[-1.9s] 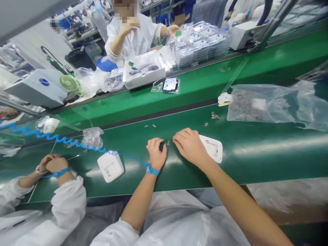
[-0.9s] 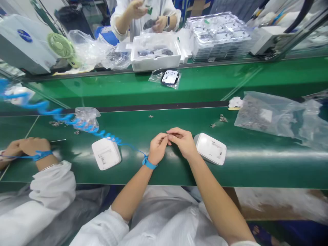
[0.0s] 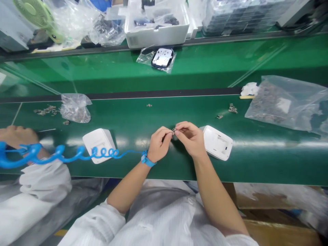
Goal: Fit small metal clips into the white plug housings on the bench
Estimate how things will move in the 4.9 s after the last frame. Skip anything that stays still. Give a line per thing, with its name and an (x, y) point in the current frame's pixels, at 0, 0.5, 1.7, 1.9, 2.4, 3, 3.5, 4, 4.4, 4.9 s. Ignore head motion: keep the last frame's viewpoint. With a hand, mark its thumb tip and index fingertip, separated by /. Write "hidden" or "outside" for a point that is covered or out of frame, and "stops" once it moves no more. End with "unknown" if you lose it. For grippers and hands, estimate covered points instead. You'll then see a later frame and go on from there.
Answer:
white plug housing: (217, 143) (217, 143) (217, 143) (217, 143) (217, 143) (209, 141) (200, 154) (203, 158) (195, 162) (193, 162)
small metal clip: (173, 133) (173, 135) (172, 134) (172, 133) (178, 141) (222, 146) (212, 155) (224, 174) (214, 167) (210, 166)
left hand: (172, 133)/(174, 137) (170, 134)/(174, 134) (169, 137)/(174, 135) (169, 137)/(173, 133) (162, 131)/(163, 134) (203, 148)/(196, 136) (200, 146)/(206, 141) (207, 170)/(213, 156) (205, 181)/(204, 160) (199, 180)/(203, 161)
right hand: (175, 132)/(177, 130) (174, 135)/(177, 135) (173, 136)/(175, 137) (174, 133)/(175, 138) (181, 143)/(182, 144) (223, 148)/(220, 148) (218, 155)/(213, 156) (225, 176)/(223, 174) (215, 172)/(211, 167) (210, 170)/(206, 167)

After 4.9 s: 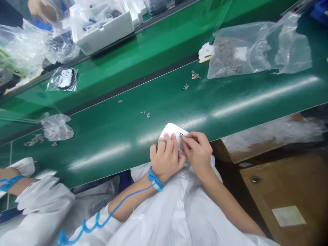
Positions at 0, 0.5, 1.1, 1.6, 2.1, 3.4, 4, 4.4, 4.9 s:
white plug housing: (173, 139) (173, 139) (173, 139) (173, 140) (173, 140) (173, 140) (156, 140) (156, 136) (159, 138)
tangled bunch of metal clips: (195, 75) (195, 75) (195, 75) (195, 75) (195, 75) (195, 75) (195, 75) (192, 80) (172, 89)
left hand: (178, 152)/(176, 134) (177, 151)/(176, 134) (176, 151)/(175, 135) (178, 151)/(178, 134) (180, 151)/(180, 135) (179, 151)/(179, 136) (161, 144)/(160, 131) (163, 140)/(167, 131) (163, 94)/(164, 86)
right hand: (185, 139)/(181, 138) (185, 139)/(180, 138) (187, 137)/(184, 138) (185, 138)/(183, 139) (185, 137)/(184, 138) (187, 137)/(184, 132) (192, 86)/(189, 86) (197, 80)/(194, 76) (180, 86)/(180, 79)

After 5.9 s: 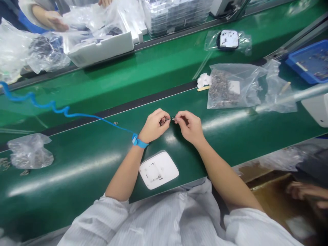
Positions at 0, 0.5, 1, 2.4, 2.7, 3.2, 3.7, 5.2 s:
tangled bunch of metal clips: (171, 120) (172, 119) (172, 119) (164, 116) (157, 115) stops
left hand: (168, 121)/(170, 121) (170, 120)/(169, 123) (171, 120)/(168, 125) (165, 116)/(165, 122) (159, 117)/(160, 112) (143, 170)/(144, 166) (145, 168)/(145, 167) (147, 168)/(145, 168)
right hand: (177, 118)/(175, 120) (175, 121)/(176, 118) (176, 122)/(178, 121) (178, 120)/(177, 119) (175, 120)/(176, 120) (154, 166)/(154, 168) (150, 164)/(151, 163) (157, 166)/(151, 166)

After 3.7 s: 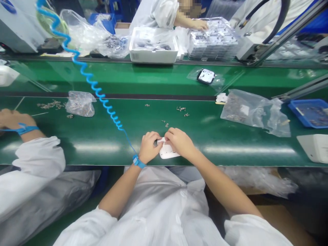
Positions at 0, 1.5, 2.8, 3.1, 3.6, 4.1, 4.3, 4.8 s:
white plug housing: (168, 148) (169, 148) (106, 136) stops
left hand: (161, 141)/(162, 141) (163, 142)/(162, 142) (98, 139)/(93, 138) (139, 130)/(139, 128) (179, 114)/(179, 116) (181, 112)/(181, 115) (186, 113)/(185, 116) (190, 114)/(191, 118)
right hand: (166, 140)/(167, 140) (173, 142)/(168, 139) (188, 114)/(186, 113) (186, 114)/(184, 116) (184, 116)/(182, 116) (188, 112)/(188, 113) (192, 112)/(191, 112) (194, 117)/(190, 116)

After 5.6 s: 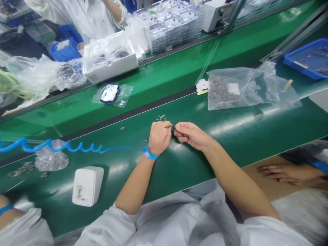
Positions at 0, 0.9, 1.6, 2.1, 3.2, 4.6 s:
tangled bunch of metal clips: (161, 118) (161, 118) (163, 119) (161, 122) (167, 124) (167, 124)
left hand: (170, 130)/(171, 133) (141, 119)/(144, 119) (161, 129)/(165, 122) (160, 124)/(162, 122) (164, 127)/(166, 129) (165, 125)/(164, 126)
right hand: (174, 126)/(179, 131) (167, 125)/(166, 124) (167, 120)/(164, 117) (164, 123)/(161, 122) (167, 124)/(175, 130) (169, 128)/(171, 125)

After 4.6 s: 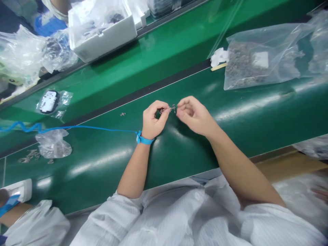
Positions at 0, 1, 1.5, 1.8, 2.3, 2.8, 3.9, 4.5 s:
tangled bunch of metal clips: (173, 108) (176, 113) (173, 112) (178, 115) (174, 111) (174, 108) (172, 107) (157, 108)
left hand: (170, 109)/(169, 110) (175, 113)/(175, 114) (172, 111)/(170, 112) (174, 117)/(179, 119) (172, 111)/(174, 113) (173, 111)/(173, 112) (173, 110)/(173, 110) (167, 102)/(167, 105)
right hand: (175, 112)/(177, 109) (176, 111)/(179, 118) (178, 114)/(175, 116) (177, 117)/(180, 121) (175, 117)/(177, 113) (179, 110)/(178, 112) (184, 107)/(184, 106) (182, 110)/(181, 111)

